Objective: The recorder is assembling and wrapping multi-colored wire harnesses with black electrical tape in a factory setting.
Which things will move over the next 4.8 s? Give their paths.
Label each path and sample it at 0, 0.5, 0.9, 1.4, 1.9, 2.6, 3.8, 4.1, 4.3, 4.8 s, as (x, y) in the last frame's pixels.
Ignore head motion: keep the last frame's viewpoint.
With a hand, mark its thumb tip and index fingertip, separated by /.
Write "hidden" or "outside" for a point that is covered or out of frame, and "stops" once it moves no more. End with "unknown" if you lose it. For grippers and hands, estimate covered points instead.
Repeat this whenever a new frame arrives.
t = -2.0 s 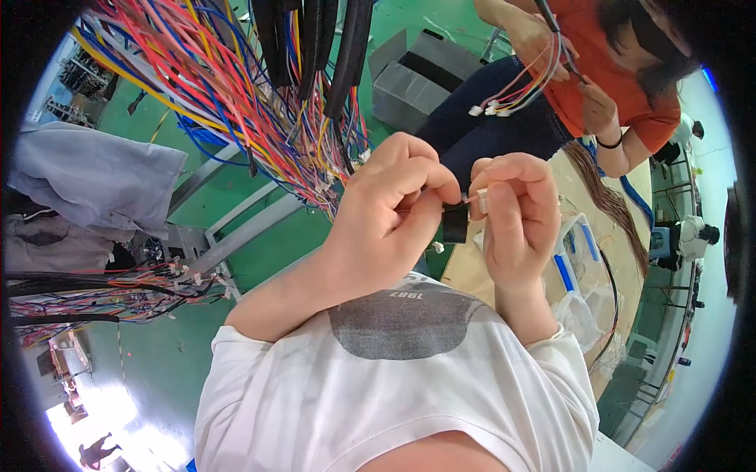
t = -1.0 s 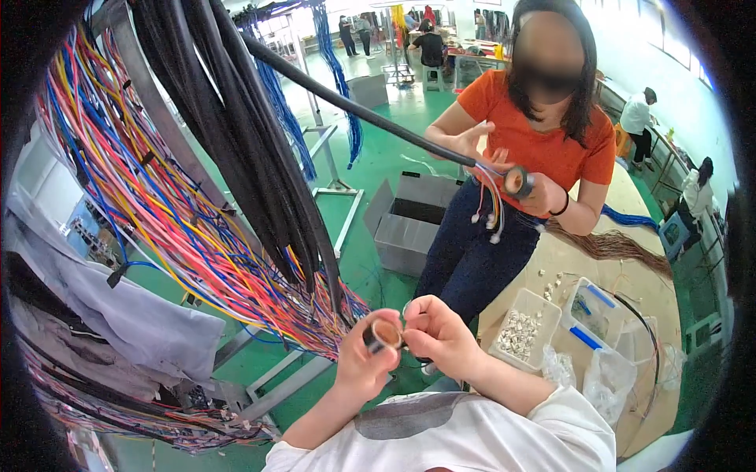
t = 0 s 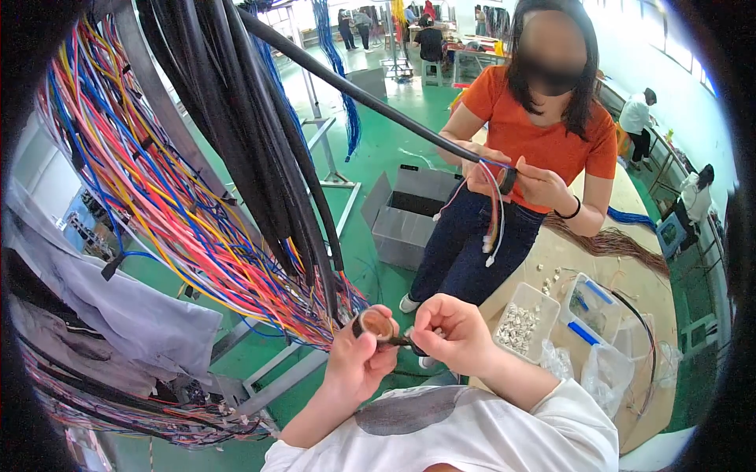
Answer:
black electrical tape roll: (372, 326) (409, 348) (395, 327) (400, 378) (379, 332) (397, 314) (359, 361) (406, 329) (390, 332) (423, 347)
black-sleeved multicolored wire harness: (330, 295) (321, 289) (329, 293) (335, 287) (339, 295) (322, 285) (346, 295) (335, 308) (344, 304) (343, 305)
left hand: (376, 340)/(390, 315) (405, 343)/(398, 340) (410, 351)/(399, 315) (397, 387)/(400, 346) (406, 345)/(399, 313) (411, 333)/(385, 305) (389, 374)/(374, 328) (423, 351)/(403, 308) (412, 349)/(400, 309) (421, 354)/(416, 338)
right hand: (415, 334)/(419, 326) (414, 340)/(419, 321) (403, 343)/(414, 342) (413, 334)/(429, 338) (408, 339)/(425, 344) (415, 317)/(427, 326) (445, 301)/(451, 313) (433, 317)/(446, 327) (433, 311)/(446, 321) (440, 301)/(447, 305)

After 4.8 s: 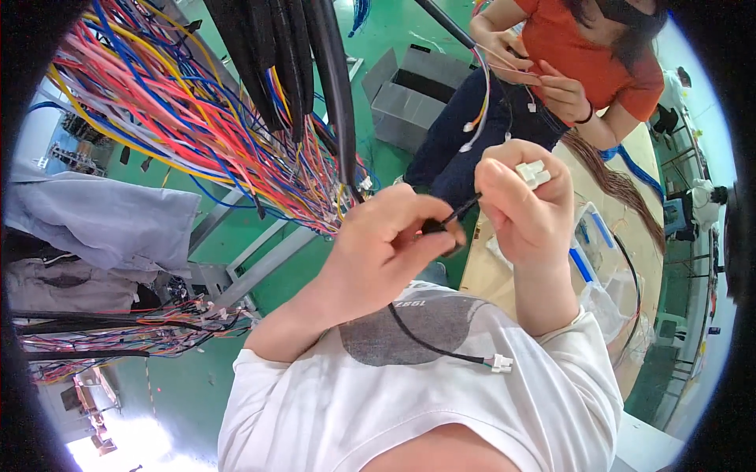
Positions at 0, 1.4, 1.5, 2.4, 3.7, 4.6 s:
black electrical tape roll: (446, 235) (446, 125) (450, 118) (326, 282) hidden hidden
black-sleeved multicolored wire harness: (347, 165) (342, 122) (340, 112) (230, 204) (241, 150) (224, 102)
left hand: (443, 244)/(439, 222) (385, 148)/(386, 142) (382, 137)/(385, 129) (314, 286)/(293, 283) (310, 266)/(299, 254) unknown
right hand: (488, 176)/(492, 185) (448, 142)/(436, 147) (452, 130)/(437, 134) (334, 290)/(324, 289) (404, 225)/(407, 212) (455, 32)/(451, 35)

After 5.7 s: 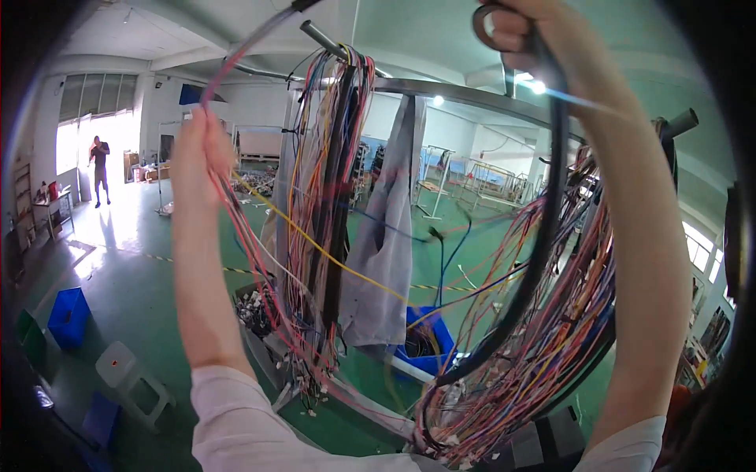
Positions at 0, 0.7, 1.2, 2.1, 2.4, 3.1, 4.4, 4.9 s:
black electrical tape roll: (491, 26) (364, 242) (386, 237) (399, 379) (491, 460) hidden outside outside
black-sleeved multicolored wire harness: (547, 230) (387, 237) (406, 267) (257, 271) (280, 239) stops
black-sleeved multicolored wire harness: hidden hidden hidden hidden hidden (514, 471) (524, 414) (532, 414)
left hand: (203, 109)/(214, 123) (265, 137)/(267, 157) (247, 194)/(249, 217) (164, 370)/(142, 365) (298, 445)/(277, 438) (527, 442)/(532, 439) outside outside
right hand: outside/(518, 13) (362, 236)/(365, 249) (382, 229)/(390, 248) (388, 409)/(399, 381) (476, 464)/(481, 458) outside/(507, 471) outside outside

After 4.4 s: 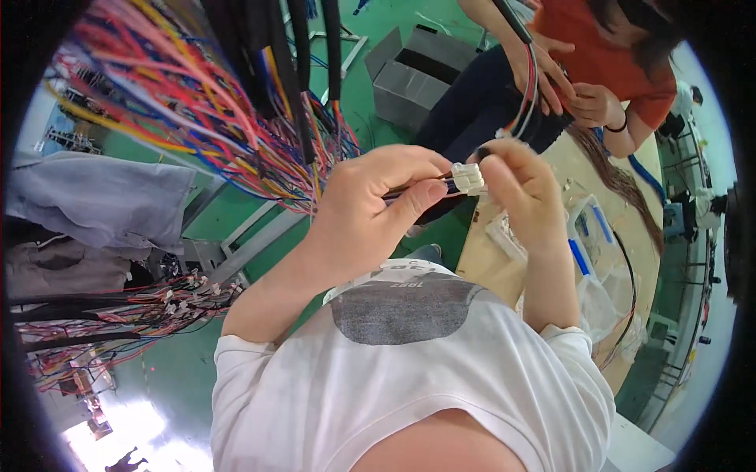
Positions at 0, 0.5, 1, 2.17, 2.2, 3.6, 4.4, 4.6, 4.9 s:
black electrical tape roll: (483, 155) (485, 205) (438, 179) (458, 146) (460, 144) (446, 173) (398, 219) (413, 207) (412, 211)
black-sleeved multicolored wire harness: (302, 136) (333, 107) (347, 114) (329, 114) (326, 107) (336, 152) (306, 136) (314, 139) (297, 139)
left hand: (441, 187)/(441, 185) (435, 212)/(423, 210) (422, 183)/(422, 182) (401, 150)/(411, 111) (395, 147)/(405, 108) (424, 183)/(438, 147) (384, 169)/(390, 172) (383, 164)/(396, 160) (383, 185)/(398, 179)
right hand: (494, 161)/(481, 162) (463, 223)/(480, 208) (432, 163)/(437, 184) (463, 146)/(439, 151) (471, 144)/(446, 148) (458, 172)/(499, 93) (440, 176)/(421, 181) (441, 174)/(425, 173) (445, 177)/(424, 172)

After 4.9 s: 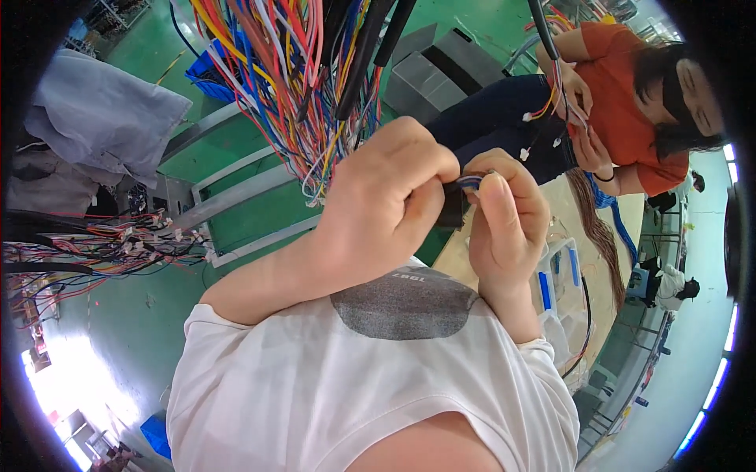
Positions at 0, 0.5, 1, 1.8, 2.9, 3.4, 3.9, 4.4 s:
black electrical tape roll: (449, 209) (452, 168) (460, 172) (419, 183) (391, 184) (407, 224) (390, 159) (426, 204)
black-sleeved multicolored wire harness: (351, 94) (349, 86) (359, 120) (364, 108) (387, 85) (355, 99) (400, 90) (361, 116)
left hand: (425, 173)/(445, 172) (444, 194)/(451, 181) (449, 208)/(447, 147) (439, 209)/(425, 196) (402, 207)/(411, 168) (410, 223)/(404, 201) (417, 196)/(425, 162) (433, 245)/(445, 180)
right hand: (497, 187)/(471, 175) (498, 191)/(473, 192) (485, 186)/(476, 207) (452, 185)/(451, 204) (451, 177)/(444, 212) (424, 204)/(432, 220) (443, 193)/(457, 222) (450, 187)/(460, 213)

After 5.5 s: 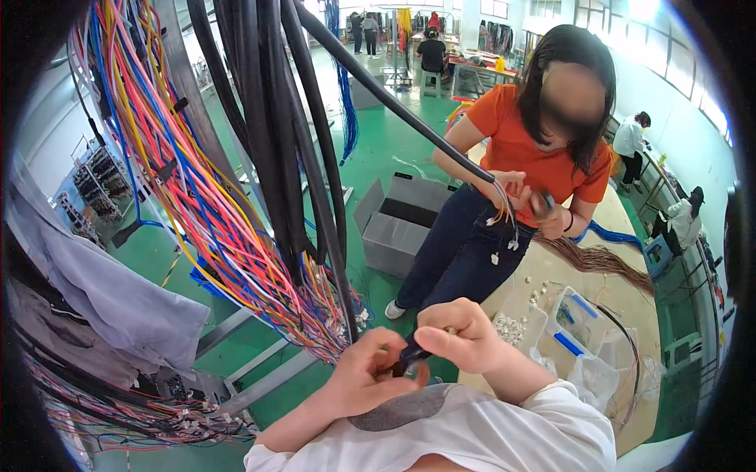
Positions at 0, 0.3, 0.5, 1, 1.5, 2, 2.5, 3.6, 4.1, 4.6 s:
black electrical tape roll: (409, 371) (387, 336) (352, 334) (404, 362) (433, 325) (517, 292) (496, 345) (520, 304) (463, 273) (465, 347)
black-sleeved multicolored wire harness: (347, 313) (341, 302) (349, 282) (354, 304) (361, 291) (419, 260) (408, 264) (446, 280) (367, 262) (380, 276)
left hand: (409, 379)/(398, 348) (414, 355)/(400, 318) (377, 351)/(368, 316) (419, 370)/(407, 351) (450, 344)/(444, 295) (532, 320)/(532, 282) (503, 353)/(508, 328) (456, 301)/(432, 278) (481, 298)/(472, 265) (473, 376)/(478, 324)
right hand: (422, 333)/(440, 349) (411, 336)/(429, 348) (426, 317)/(442, 339) (446, 316)/(466, 336) (437, 339)/(466, 336) (534, 306)/(534, 316) (527, 285)/(527, 310) (549, 280)/(546, 273) (478, 268)/(479, 286) (510, 260)/(497, 274)

